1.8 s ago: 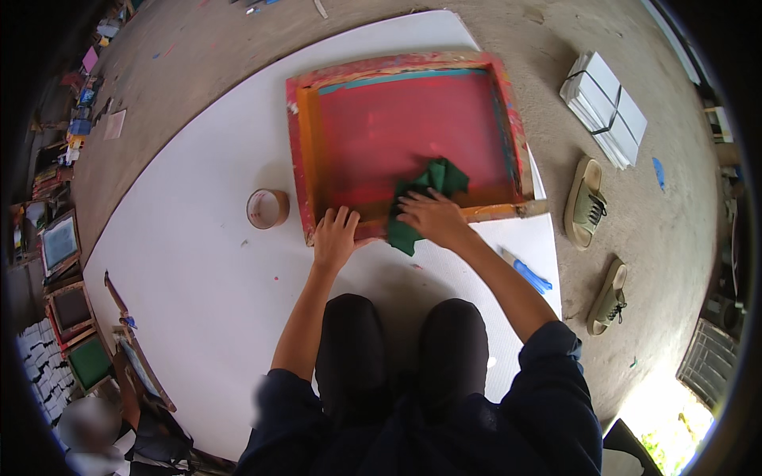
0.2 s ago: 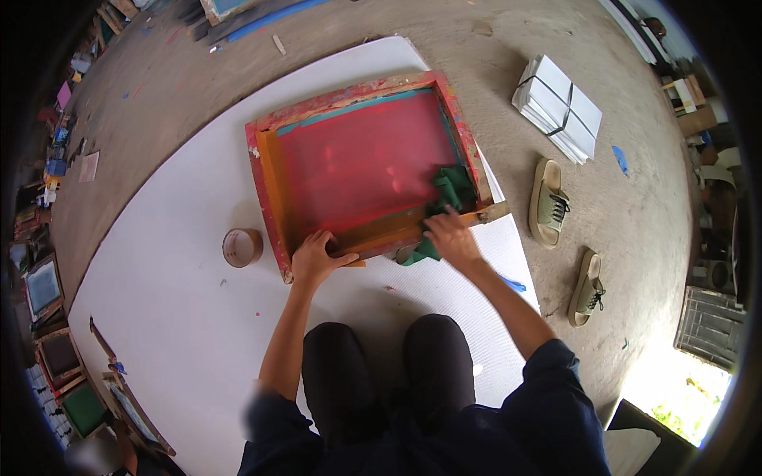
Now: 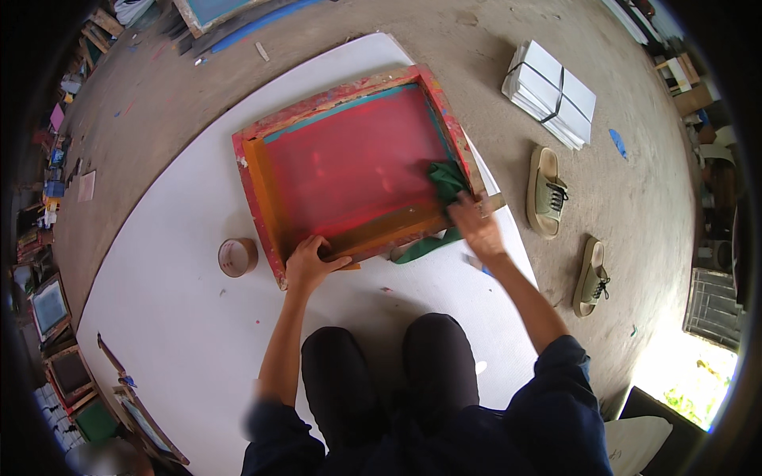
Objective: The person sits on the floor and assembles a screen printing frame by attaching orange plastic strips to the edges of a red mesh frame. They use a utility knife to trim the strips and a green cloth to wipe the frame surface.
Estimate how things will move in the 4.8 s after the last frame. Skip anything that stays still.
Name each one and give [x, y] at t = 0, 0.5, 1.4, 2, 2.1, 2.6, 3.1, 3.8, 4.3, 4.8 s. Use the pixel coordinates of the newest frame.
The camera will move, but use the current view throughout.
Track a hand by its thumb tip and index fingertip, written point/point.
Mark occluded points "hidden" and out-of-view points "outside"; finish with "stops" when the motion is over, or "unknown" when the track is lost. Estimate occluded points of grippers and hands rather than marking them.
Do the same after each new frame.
wooden screen printing frame with red mesh: [355, 167] [359, 168] [358, 171] [316, 175] [321, 171] [317, 182] [343, 161] [314, 158] stops
green cloth: [446, 190] [452, 189] [481, 194] [493, 231] [500, 230] stops
left hand: [349, 260]/[326, 249] [365, 259]/[347, 240] [453, 231]/[455, 208] [345, 247]/[316, 240] [342, 241]/[301, 251] [314, 240]/[264, 243] [320, 253]/[282, 231] [255, 303]/[234, 287] [228, 370]/[219, 362] [211, 274]/[198, 261]
right hand: [466, 225]/[455, 207] [482, 215]/[475, 205] [522, 202]/[512, 195] [470, 211]/[487, 193] [429, 205]/[451, 179] [407, 187]/[427, 177] [396, 214]/[418, 214] [445, 248]/[436, 230] [287, 304]/[285, 296] [238, 241]/[234, 221]

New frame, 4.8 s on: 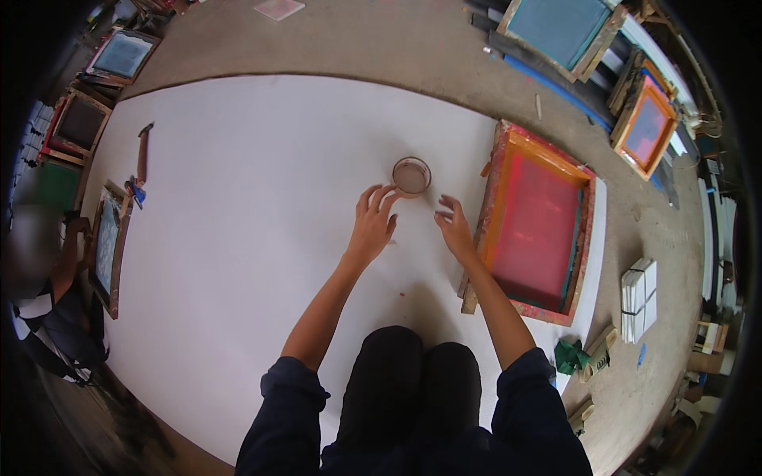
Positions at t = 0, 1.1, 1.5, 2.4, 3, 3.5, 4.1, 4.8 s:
roll of orange-brown tape: [411, 177] [546, 473] [598, 463] [561, 453] [558, 453] [554, 453] [572, 443] [556, 428]
left hand: [393, 216]/[400, 196] [514, 454]/[519, 460] [561, 452]/[568, 462] [526, 439]/[537, 446] [521, 446]/[530, 452] [517, 449]/[527, 453] [540, 440]/[547, 437] [560, 426]/[549, 416]
right hand: [434, 214]/[442, 196] outside/[600, 462] outside/[627, 456] [570, 463]/[602, 445] [564, 455]/[590, 450] [575, 447]/[586, 448] [594, 438]/[611, 432] [633, 428]/[641, 433]

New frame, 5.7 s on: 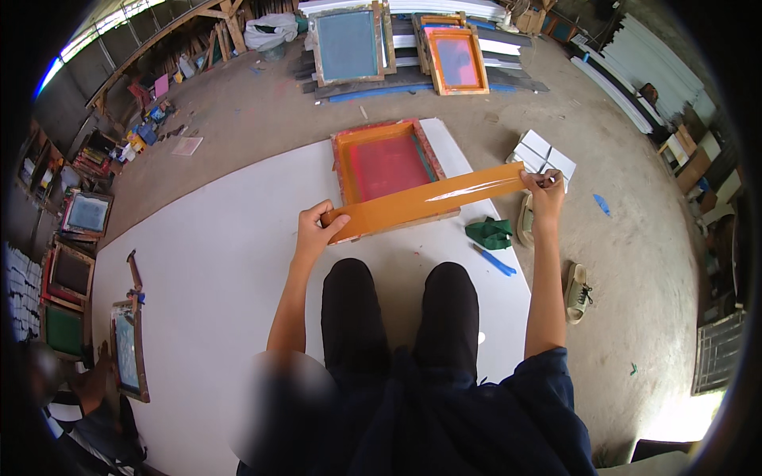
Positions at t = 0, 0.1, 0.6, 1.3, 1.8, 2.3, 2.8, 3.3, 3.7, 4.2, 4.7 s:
strip of orange tape: [429, 200] [428, 204] [406, 216] [397, 222] [397, 220] [397, 222] [396, 223] [397, 228] stops
left hand: [350, 217]/[324, 226] [351, 223]/[323, 230] [338, 228]/[319, 237] [339, 229]/[321, 233] [341, 223]/[326, 229] [340, 223]/[324, 229] [343, 222]/[326, 230] [349, 231]/[333, 240] [346, 240]/[329, 245] stops
right hand: [523, 172]/[542, 177] [522, 176]/[541, 182] [489, 201]/[503, 203] [453, 219]/[466, 215] [451, 218]/[464, 214] [450, 220]/[463, 217] [450, 223]/[466, 224] [454, 221]/[472, 229] stops

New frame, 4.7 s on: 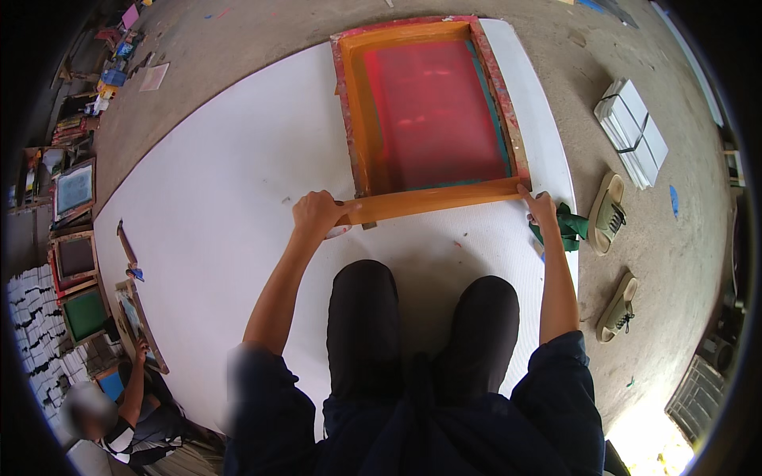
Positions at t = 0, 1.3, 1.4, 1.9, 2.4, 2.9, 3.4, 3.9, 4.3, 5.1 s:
blue utility knife: [542, 255] [541, 261] [541, 262] [575, 271] [507, 331] [376, 278] [405, 221] [392, 212] [377, 220] [376, 221]
left hand: [358, 210]/[328, 219] [526, 262]/[543, 251] [523, 260]/[541, 249] [562, 242]/[560, 219] [495, 323]/[490, 305] [350, 266]/[358, 247] [345, 206]/[343, 196] [364, 204]/[356, 199] [368, 202]/[359, 196] [369, 201]/[360, 192]
right hand: [515, 186]/[533, 202] [535, 276]/[547, 261] [537, 274]/[545, 258] [580, 279]/[560, 273] [505, 342]/[489, 338] [382, 299]/[387, 290] [400, 232]/[414, 224] [389, 227]/[400, 219] [375, 238]/[390, 224] [375, 241]/[389, 217]

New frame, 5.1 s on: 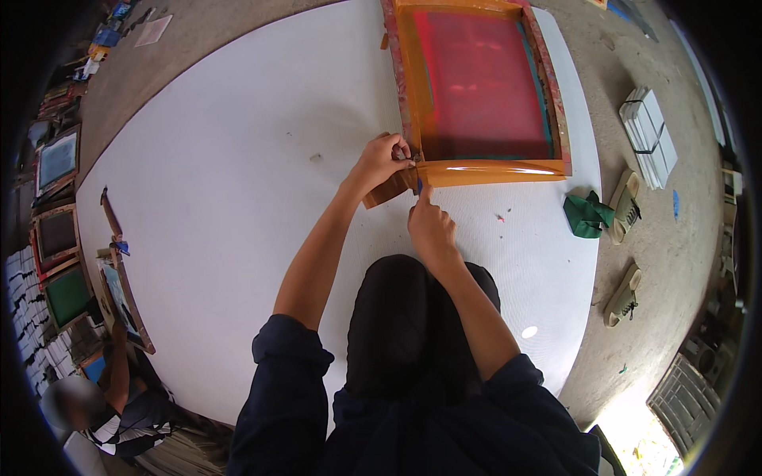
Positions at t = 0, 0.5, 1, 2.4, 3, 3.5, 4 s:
roll of orange-brown tape: [382, 192] [382, 192] [383, 186] [344, 182] stops
blue utility knife: [420, 187] [421, 207] [431, 173] [421, 222] stops
strip of orange tape: [488, 173] [488, 173] [488, 173] [492, 162] [483, 167] [483, 177] [507, 119]
left hand: [412, 164]/[402, 154] [411, 162]/[399, 152] [401, 171]/[381, 178] [380, 217]/[371, 202] [428, 170]/[427, 148] [423, 172]/[418, 164] [428, 107]/[434, 92]
right hand: [415, 209]/[432, 184] [418, 227]/[430, 216] [428, 187]/[439, 181] [563, 198]/[563, 182] [553, 175]/[551, 157] [550, 169]/[550, 162] [598, 130]/[604, 109]

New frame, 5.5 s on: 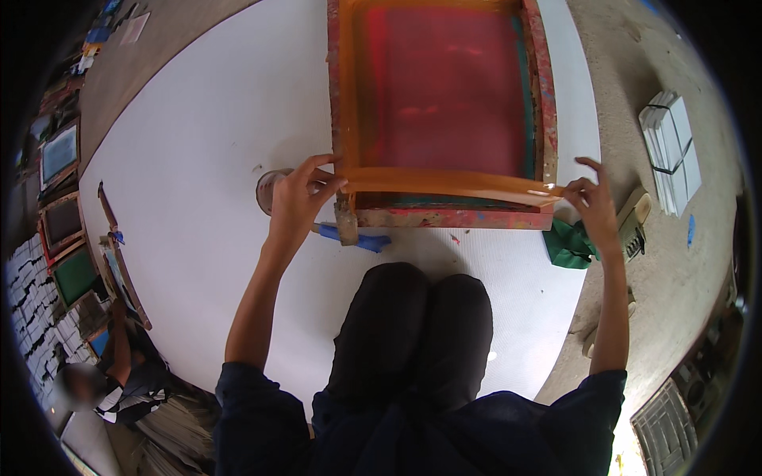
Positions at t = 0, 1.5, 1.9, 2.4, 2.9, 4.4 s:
strip of orange tape: [452, 183] [449, 191] [452, 196] [453, 199] [453, 197] [443, 199]
left hand: [342, 181]/[337, 161] [360, 189]/[347, 183] [362, 194]/[356, 187] [356, 197]/[352, 194] [355, 200]/[351, 193] [345, 203]/[352, 192]
right hand: [565, 193]/[574, 159] [548, 179]/[557, 142] [546, 184]/[549, 150] [539, 185]/[535, 155] [544, 193]/[532, 157] [528, 200]/[507, 172]

